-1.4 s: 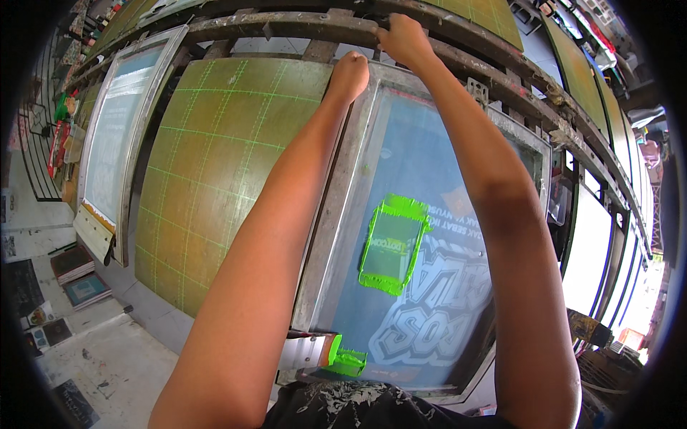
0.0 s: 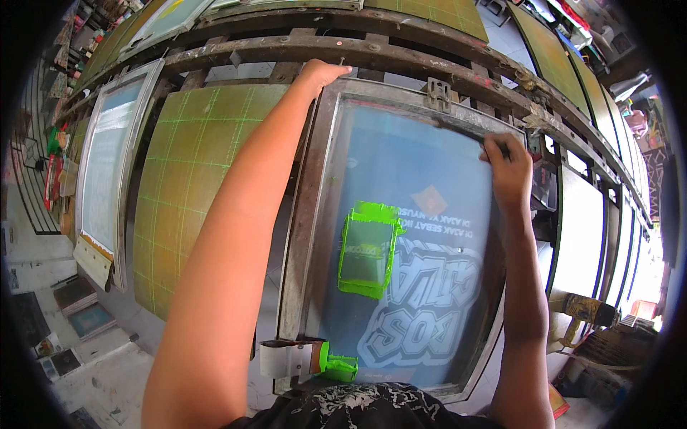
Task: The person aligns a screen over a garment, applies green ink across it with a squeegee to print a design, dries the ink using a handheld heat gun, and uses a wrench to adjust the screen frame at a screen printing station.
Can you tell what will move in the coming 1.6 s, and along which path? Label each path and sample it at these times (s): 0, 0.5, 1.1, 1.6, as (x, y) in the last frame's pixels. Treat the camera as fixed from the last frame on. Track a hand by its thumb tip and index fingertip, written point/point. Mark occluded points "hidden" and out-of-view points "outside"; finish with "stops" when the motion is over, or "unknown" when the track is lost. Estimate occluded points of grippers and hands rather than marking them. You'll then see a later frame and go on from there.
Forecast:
black open-end wrench: (468, 133) (525, 232) (529, 246) (527, 244)
metal-framed blue printing screen with green ink: (408, 236) (405, 244) (403, 253) (402, 254)
right hand: (487, 142)/(485, 141) (537, 246)/(534, 244) (535, 263)/(531, 259) (534, 261)/(529, 259)

